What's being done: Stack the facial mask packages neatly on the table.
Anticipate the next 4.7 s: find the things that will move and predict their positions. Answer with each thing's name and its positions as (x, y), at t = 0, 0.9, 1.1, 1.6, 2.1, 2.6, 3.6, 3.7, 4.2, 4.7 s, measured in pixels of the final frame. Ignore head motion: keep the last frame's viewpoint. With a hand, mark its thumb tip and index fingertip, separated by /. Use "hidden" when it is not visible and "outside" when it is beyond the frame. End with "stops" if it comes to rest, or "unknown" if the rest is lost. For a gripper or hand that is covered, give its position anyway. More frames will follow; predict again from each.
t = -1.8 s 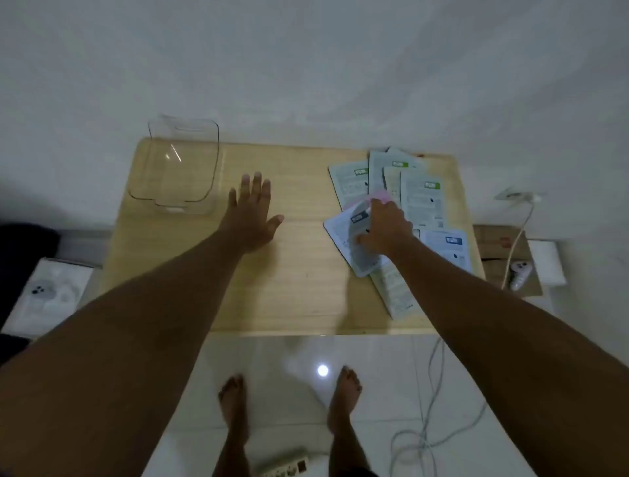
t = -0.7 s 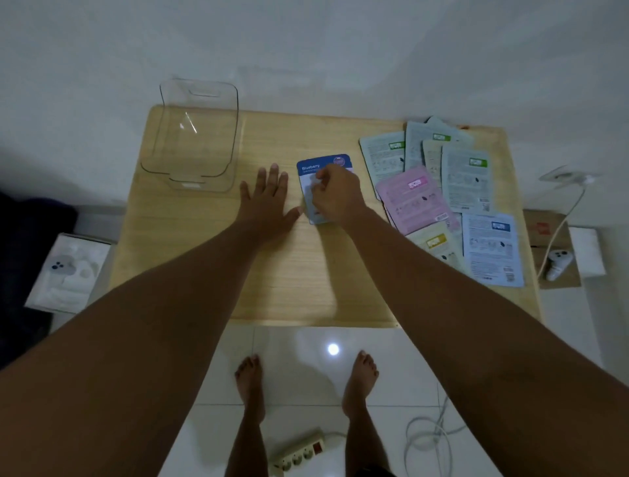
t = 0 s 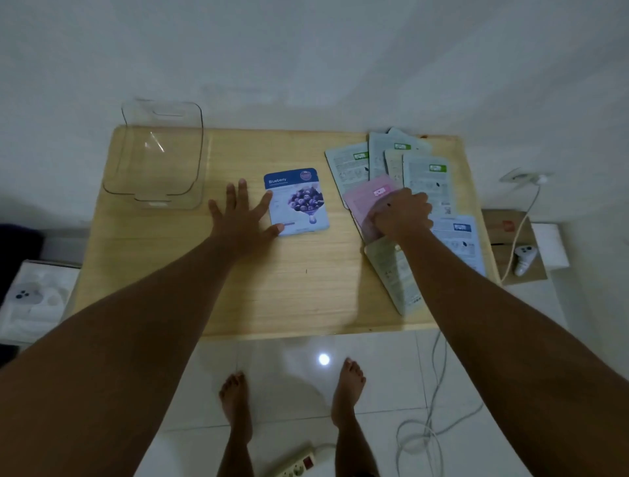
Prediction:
pink pomegranate mask packet: (374, 205) (282, 188) (287, 192) (295, 195) (295, 196) (295, 196) hidden hidden hidden hidden
green aloe vera mask packet: (350, 167) (350, 167) (350, 167) (350, 167) (346, 169) (324, 153) (291, 194) stops
green cucumber mask packet: (381, 154) (381, 154) (381, 154) (381, 154) (381, 154) (381, 154) (377, 157) (371, 158) (366, 165) (318, 171)
right hand: (373, 212)/(399, 200) (276, 166)/(290, 183) (290, 191)/(294, 199) (323, 201)/(324, 189) (337, 186)/(350, 196) (352, 146)/(352, 153) (350, 182)/(362, 173) (352, 182)/(356, 178) (359, 179)/(364, 181) (345, 165)/(345, 169)

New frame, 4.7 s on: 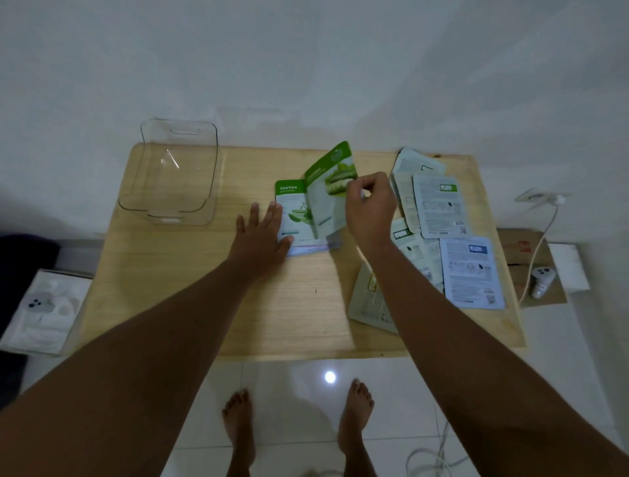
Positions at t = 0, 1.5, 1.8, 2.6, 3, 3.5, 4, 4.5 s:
green cucumber mask packet: (331, 190) (290, 182) (290, 182) (290, 182) (290, 182) (290, 182) hidden hidden
yellow honey mask packet: (405, 199) (382, 188) (353, 169) (306, 214) (311, 216) (311, 216) (311, 216) hidden
green cucumber mask packet: (440, 206) (440, 206) (440, 206) (440, 206) (430, 199) (409, 189) (314, 203) (304, 213)
right hand: (359, 184)/(358, 188) (389, 182)/(391, 182) (383, 152)/(379, 155) (337, 209)/(341, 189) (399, 205)/(404, 196) (405, 179)/(406, 185) (343, 185)/(338, 188) (312, 228)/(315, 208)

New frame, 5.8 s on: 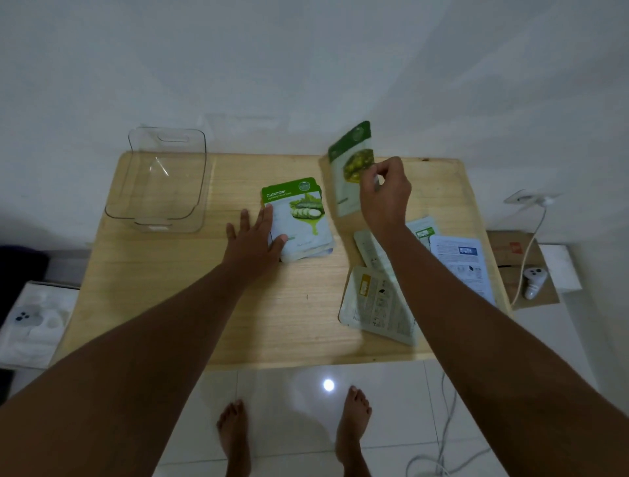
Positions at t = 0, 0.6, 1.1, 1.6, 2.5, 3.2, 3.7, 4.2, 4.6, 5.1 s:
dark green olive mask packet: (352, 169) (288, 207) (286, 211) (286, 211) (286, 211) hidden hidden hidden hidden hidden
dark green olive mask packet: (371, 252) (371, 252) (371, 252) (380, 250) (312, 190) (287, 210) (280, 181) stops
yellow honey mask packet: (377, 305) (377, 305) (377, 305) (377, 305) (377, 305) (377, 305) (373, 279) (376, 221) (316, 203) (294, 217)
right hand: (375, 171)/(375, 177) (316, 216)/(326, 188) (338, 233)/(349, 214) (348, 238)/(360, 236) (340, 154)/(336, 162) (301, 215)/(308, 190) (333, 284)/(348, 250) (380, 204)/(380, 207) (340, 159)/(337, 164) (298, 223)/(296, 200)

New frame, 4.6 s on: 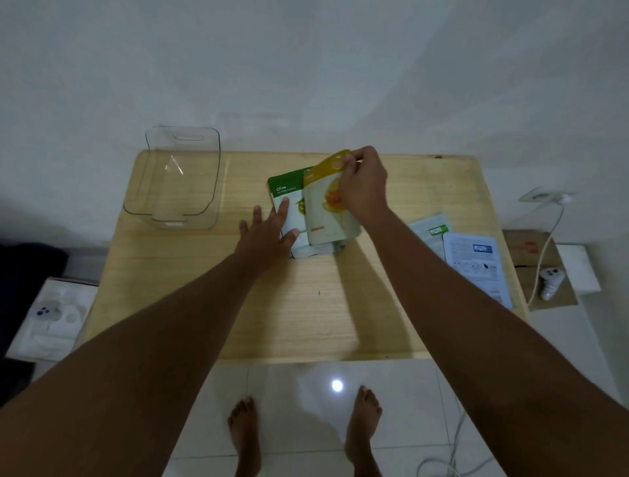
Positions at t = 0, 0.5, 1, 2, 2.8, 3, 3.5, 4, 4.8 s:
yellow honey mask packet: (330, 199) (307, 214) (288, 195) stops
blue blueberry mask packet: (478, 269) (478, 269) (478, 269) (484, 268) (341, 203) (320, 210) stops
green aloe vera mask packet: (431, 234) (431, 234) (431, 234) (431, 234) (431, 234) (431, 234) (431, 234) (434, 250) (387, 200)
right hand: (354, 155)/(350, 161) (311, 219)/(308, 197) (394, 233)/(396, 210) (433, 247)/(445, 255) (368, 165)/(371, 171) (334, 184)/(341, 169) (324, 216)/(328, 189) (396, 246)/(415, 233) (418, 170)/(414, 172)

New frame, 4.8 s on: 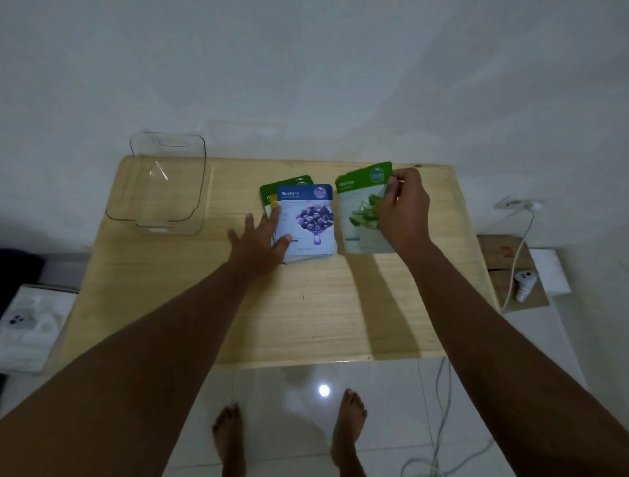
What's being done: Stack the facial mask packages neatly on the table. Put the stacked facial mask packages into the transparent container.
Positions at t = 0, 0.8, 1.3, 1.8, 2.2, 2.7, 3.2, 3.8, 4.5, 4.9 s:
green aloe vera mask packet: (366, 208) (304, 218) (301, 214) (297, 204) (296, 202) (297, 202) (296, 202) (242, 176) (56, 92) (97, 128)
left hand: (289, 234)/(275, 204) (286, 230)/(273, 203) (257, 196)/(251, 211) (286, 207)/(288, 201) (289, 205)/(269, 202) (288, 208)/(275, 217) (287, 202)/(281, 212) (246, 175)/(245, 181) (132, 117)/(135, 113) (151, 143)/(143, 124)
right hand: (397, 179)/(393, 181) (299, 241)/(300, 205) (328, 203)/(335, 213) (308, 196)/(314, 207) (301, 197)/(311, 204) (304, 198)/(315, 205) (300, 194)/(311, 205) (268, 171)/(267, 177) (164, 119)/(180, 100) (186, 147)/(196, 122)

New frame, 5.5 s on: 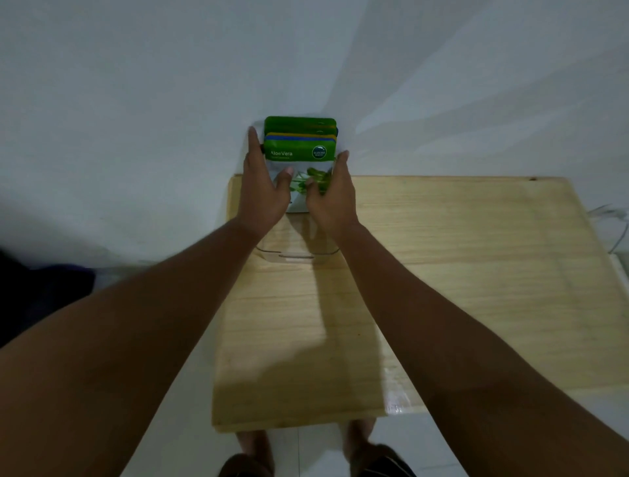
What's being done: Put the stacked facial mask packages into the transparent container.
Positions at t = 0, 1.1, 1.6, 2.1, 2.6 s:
left hand: (288, 168)/(253, 133) (285, 175)/(275, 144) (286, 176)/(271, 139) (282, 186)/(271, 155) (277, 180)/(273, 150)
right hand: (308, 180)/(338, 154) (331, 174)/(330, 144) (320, 170)/(334, 146) (315, 177)/(337, 145) (325, 182)/(335, 146)

